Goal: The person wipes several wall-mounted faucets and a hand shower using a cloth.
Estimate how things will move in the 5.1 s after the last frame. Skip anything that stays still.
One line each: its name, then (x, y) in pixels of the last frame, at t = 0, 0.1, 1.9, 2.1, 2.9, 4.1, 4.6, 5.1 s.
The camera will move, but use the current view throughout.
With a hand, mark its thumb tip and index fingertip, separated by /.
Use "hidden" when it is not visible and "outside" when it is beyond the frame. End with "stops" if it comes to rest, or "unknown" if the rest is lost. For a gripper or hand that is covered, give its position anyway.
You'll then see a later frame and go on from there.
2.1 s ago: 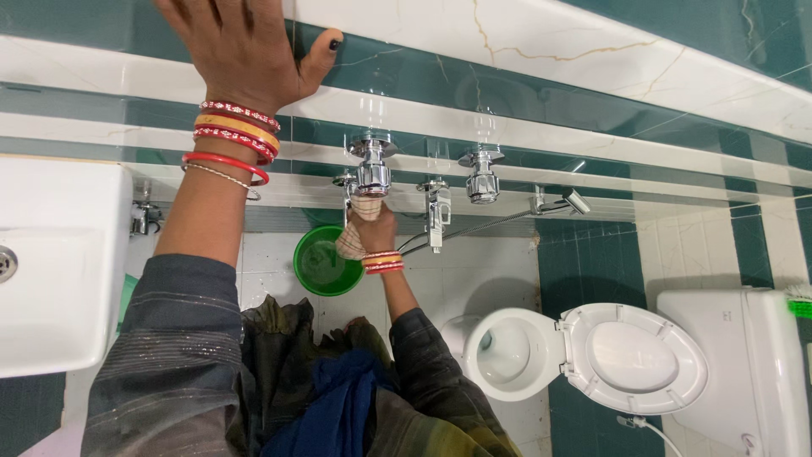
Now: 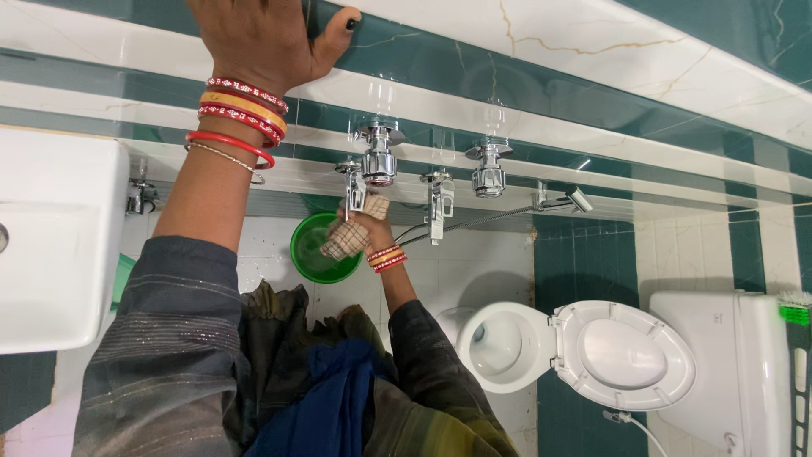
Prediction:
beige checkered cloth: (351, 232) (352, 253) (381, 262) (453, 209) (436, 186) (430, 252) (441, 245) (432, 225)
right hand: (355, 215)/(351, 204) (354, 231)/(351, 214) (374, 264)/(381, 227) (439, 214)/(460, 195) (433, 193)/(455, 180) (437, 229)/(426, 222) (432, 243)/(442, 238) (418, 225)/(446, 208)

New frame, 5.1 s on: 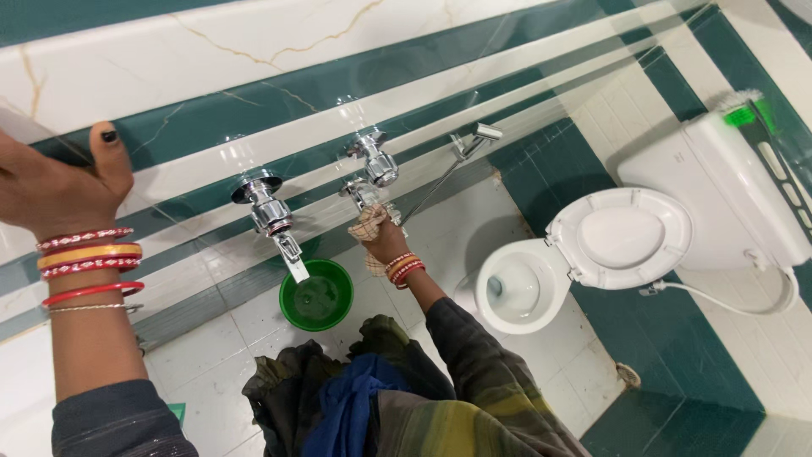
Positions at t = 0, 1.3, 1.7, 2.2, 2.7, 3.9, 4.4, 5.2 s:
beige checkered cloth: (372, 228) (510, 160) (484, 137) (507, 199) (482, 288) (480, 278) (527, 246) (507, 249)
chrome hand shower with hose: (483, 136) (483, 136) (481, 126) (499, 199) (405, 357) hidden (538, 271) (505, 285)
left hand: (102, 151)/(7, 114) (249, 240)/(222, 231) (368, 335)/(353, 334) (428, 292)/(401, 278) (416, 349)/(414, 328) (478, 303)/(468, 301) (484, 293)/(478, 298) (488, 290)/(478, 293)
right hand: (360, 236)/(377, 207) (493, 163)/(499, 152) (470, 141)/(480, 120) (487, 215)/(491, 187) (497, 283)/(459, 257) (484, 294)/(471, 274) (524, 237)/(508, 245) (499, 259)/(480, 250)

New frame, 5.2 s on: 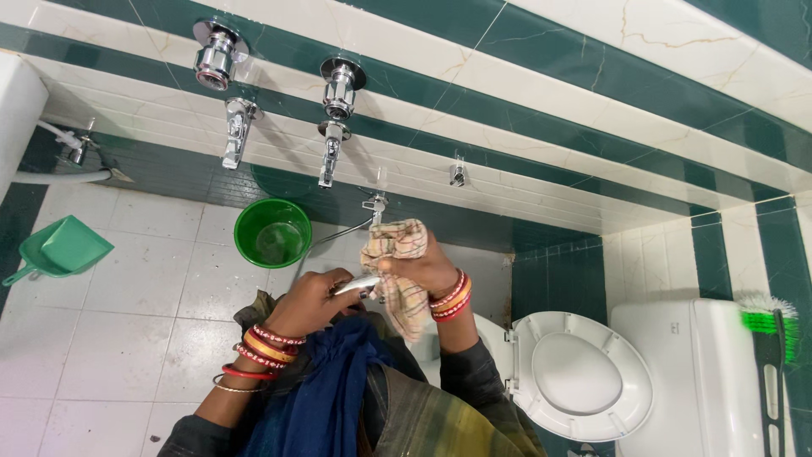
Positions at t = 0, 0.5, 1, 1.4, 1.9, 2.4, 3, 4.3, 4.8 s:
beige checkered cloth: (400, 260) (376, 255) (414, 253) (367, 270) (406, 270) (346, 255) (324, 257) (327, 273) (339, 256)
chrome hand shower with hose: (362, 284) (350, 280) (386, 271) (361, 216) (404, 222) (305, 230) (285, 233) (272, 244) (196, 235)
left hand: (360, 292)/(353, 292) (359, 289)/(345, 283) (355, 274)/(365, 281) (348, 256)/(341, 238) (369, 282)/(340, 220) (326, 222)/(319, 201) (309, 235)/(300, 191) (244, 222)/(288, 200) (130, 211)/(187, 198)
right hand: (382, 262)/(374, 243) (368, 260)/(368, 234) (409, 216)/(387, 227) (363, 261)/(369, 226) (416, 234)/(387, 222) (322, 257)/(331, 222) (290, 273)/(306, 229) (304, 249)/(298, 237) (313, 269)/(316, 247)

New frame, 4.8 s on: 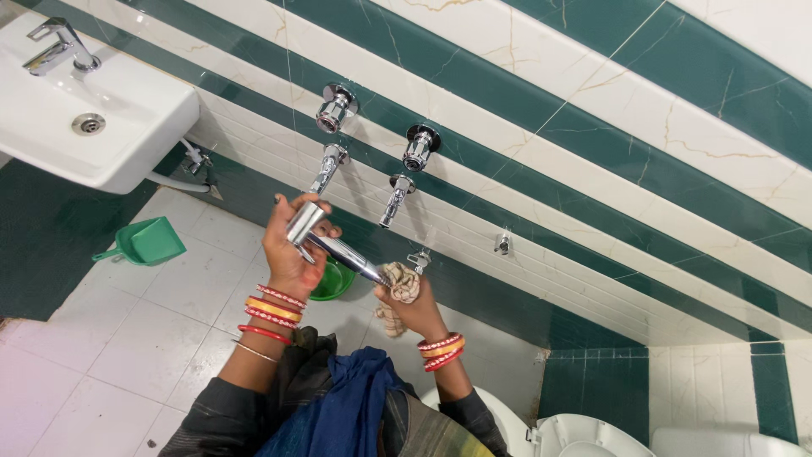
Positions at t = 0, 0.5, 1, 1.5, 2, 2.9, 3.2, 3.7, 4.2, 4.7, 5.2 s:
beige checkered cloth: (398, 287) (370, 280) (383, 256) (379, 268) (377, 288) (387, 286) (383, 311) (387, 276) (381, 300) (363, 302) (392, 273)
chrome hand shower with hose: (311, 228) (357, 244) (365, 266) (358, 256) (350, 245) (368, 253) (366, 257) (367, 235) (357, 242) (353, 233) (347, 238)
left hand: (278, 198)/(316, 200) (307, 227)/(365, 217) (330, 232)/(381, 227) (325, 224)/(378, 223) (299, 212)/(367, 221) (313, 223)/(380, 231) (318, 218)/(386, 240) (351, 232)/(378, 211) (319, 220)/(372, 221) (308, 214)/(371, 201) (323, 254)/(358, 198)
right hand: (375, 291)/(382, 275) (352, 289)/(374, 238) (379, 246)/(388, 206) (364, 266)/(382, 223) (380, 272)/(377, 265) (367, 275)/(374, 260) (389, 261)/(369, 267) (371, 274)/(370, 260) (378, 267)/(369, 262) (347, 309)/(350, 265) (379, 265)/(373, 235)

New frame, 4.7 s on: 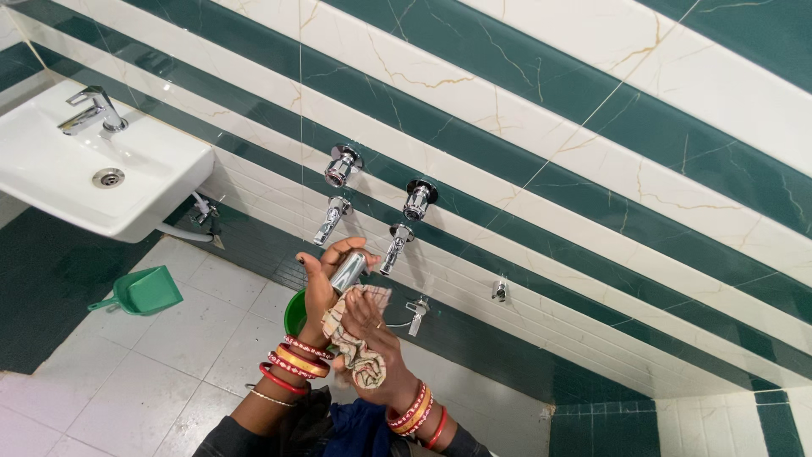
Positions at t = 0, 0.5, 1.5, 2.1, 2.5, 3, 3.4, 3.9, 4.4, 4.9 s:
beige checkered cloth: (355, 340) (384, 311) (365, 328) (386, 313) (383, 321) (357, 328) (366, 337) (361, 351) (358, 360) (373, 364)
chrome hand shower with hose: (348, 273) (342, 277) (329, 286) (350, 313) (345, 301) (299, 287) (278, 296) (213, 299) (299, 253) (310, 292)
left hand: (306, 255)/(366, 243) (319, 291)/(354, 240) (276, 252)/(342, 254) (285, 285)/(337, 281) (297, 272)/(336, 275) (255, 244)/(278, 265) (244, 242)/(260, 266) (159, 260)/(199, 276) (301, 278)/(319, 281) (296, 291)/(309, 303)
right hand: (339, 347)/(344, 303) (372, 303)/(366, 275) (378, 296)/(370, 292) (379, 291)/(376, 284) (366, 307)/(372, 295) (342, 341)/(354, 308) (355, 338)/(360, 315) (344, 357)/(352, 338) (341, 362)/(345, 351) (363, 369)/(370, 352)

